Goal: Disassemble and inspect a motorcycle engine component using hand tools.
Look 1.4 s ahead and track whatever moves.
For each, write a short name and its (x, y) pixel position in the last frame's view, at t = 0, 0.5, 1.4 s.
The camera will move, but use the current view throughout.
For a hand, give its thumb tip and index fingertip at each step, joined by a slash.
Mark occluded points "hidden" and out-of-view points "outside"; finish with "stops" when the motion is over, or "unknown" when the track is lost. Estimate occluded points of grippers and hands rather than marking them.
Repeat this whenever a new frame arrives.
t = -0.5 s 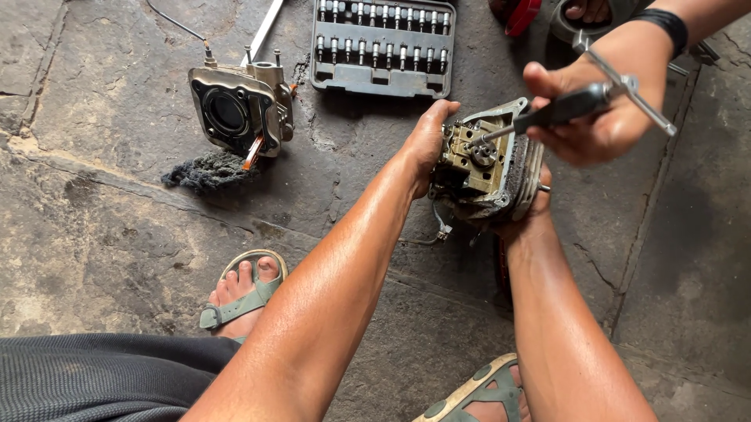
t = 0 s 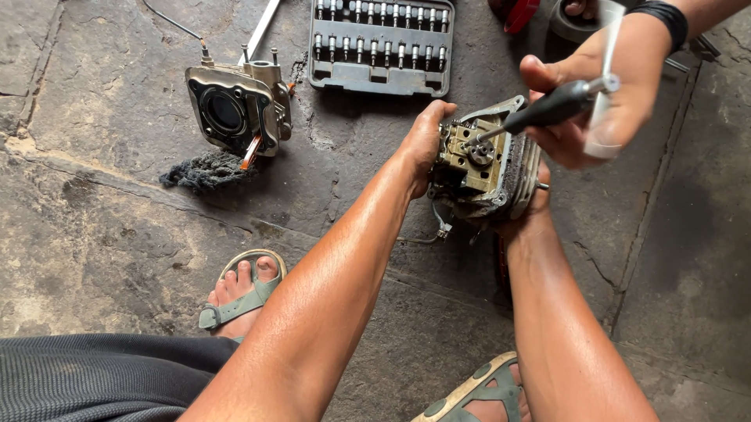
left hand: (449, 107)/(480, 140) (448, 106)/(478, 141) (454, 125)/(476, 144)

